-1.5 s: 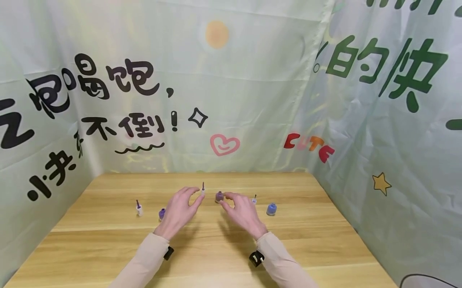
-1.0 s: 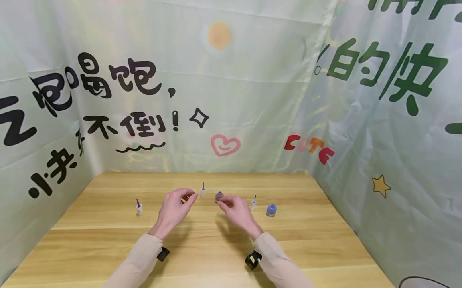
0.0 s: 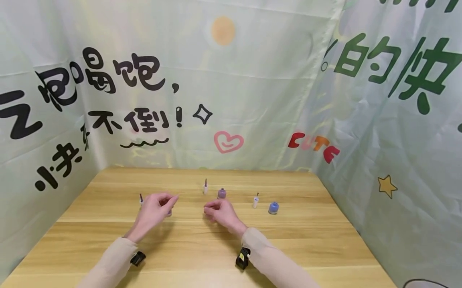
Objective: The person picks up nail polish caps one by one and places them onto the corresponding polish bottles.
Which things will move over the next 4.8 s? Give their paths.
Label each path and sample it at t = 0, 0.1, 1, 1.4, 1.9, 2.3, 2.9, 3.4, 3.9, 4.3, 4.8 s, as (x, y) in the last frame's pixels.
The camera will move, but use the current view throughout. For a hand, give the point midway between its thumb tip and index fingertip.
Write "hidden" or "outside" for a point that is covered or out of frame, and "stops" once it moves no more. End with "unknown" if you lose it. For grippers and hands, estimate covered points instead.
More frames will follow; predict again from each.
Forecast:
purple nail polish bottle: (169, 214) (169, 214) (169, 214) (169, 214) (169, 214) (169, 214) (166, 209) (167, 209) (169, 210) (172, 211) (177, 208)
left hand: (180, 201) (177, 202) (159, 201) (148, 204) (140, 209) (138, 207) (140, 205) (146, 205) (146, 205) (149, 204) (154, 201)
right hand: (207, 210) (206, 210) (193, 212) (187, 211) (178, 211) (172, 210) (167, 211) (167, 212) (168, 212) (172, 213) (176, 211)

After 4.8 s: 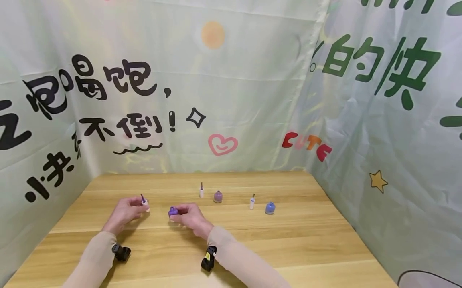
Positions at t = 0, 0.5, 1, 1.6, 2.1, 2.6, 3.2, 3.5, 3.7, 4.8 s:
purple nail polish bottle: (173, 212) (180, 208) (187, 207) (196, 203) (200, 201) (202, 200) (204, 201) (204, 200) (203, 201) (203, 207)
white cap with purple brush: (145, 203) (158, 201) (169, 197) (176, 194) (179, 188) (180, 187) (181, 187) (181, 184) (183, 183) (195, 186)
left hand: (150, 206) (163, 203) (173, 199) (180, 196) (183, 192) (182, 188) (183, 186) (185, 183) (187, 181) (199, 183)
right hand: (173, 216) (179, 212) (186, 210) (196, 206) (200, 203) (203, 202) (204, 203) (204, 203) (203, 204) (202, 208)

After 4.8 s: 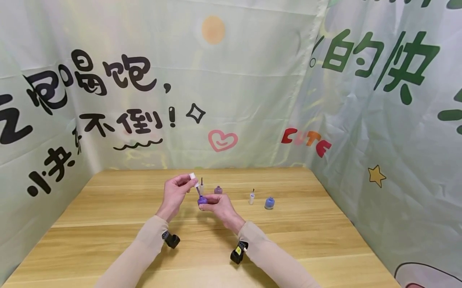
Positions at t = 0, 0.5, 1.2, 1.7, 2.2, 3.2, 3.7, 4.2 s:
white cap with purple brush: (195, 181) (195, 182) (196, 183) (198, 184) (199, 186) (200, 189) stops
left hand: (199, 179) (200, 180) (201, 182) (202, 183) (203, 184) (206, 189) (207, 192) (208, 193)

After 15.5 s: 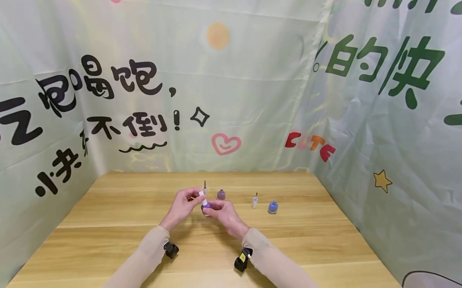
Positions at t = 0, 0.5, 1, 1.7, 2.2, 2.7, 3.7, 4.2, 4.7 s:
purple nail polish bottle: (206, 207) (201, 209) (191, 212) (176, 212) (167, 213) (160, 213) stops
white cap with purple brush: (203, 197) (198, 200) (188, 202) (174, 203) (165, 204) (158, 205) (156, 204) (156, 203) hidden
left hand: (208, 196) (204, 199) (194, 201) (170, 203) (157, 208) (152, 209) (152, 209) (158, 210) (170, 208)
right hand: (206, 208) (200, 212) (190, 214) (174, 215) (165, 215) (158, 216) (157, 213) (164, 211) (178, 210)

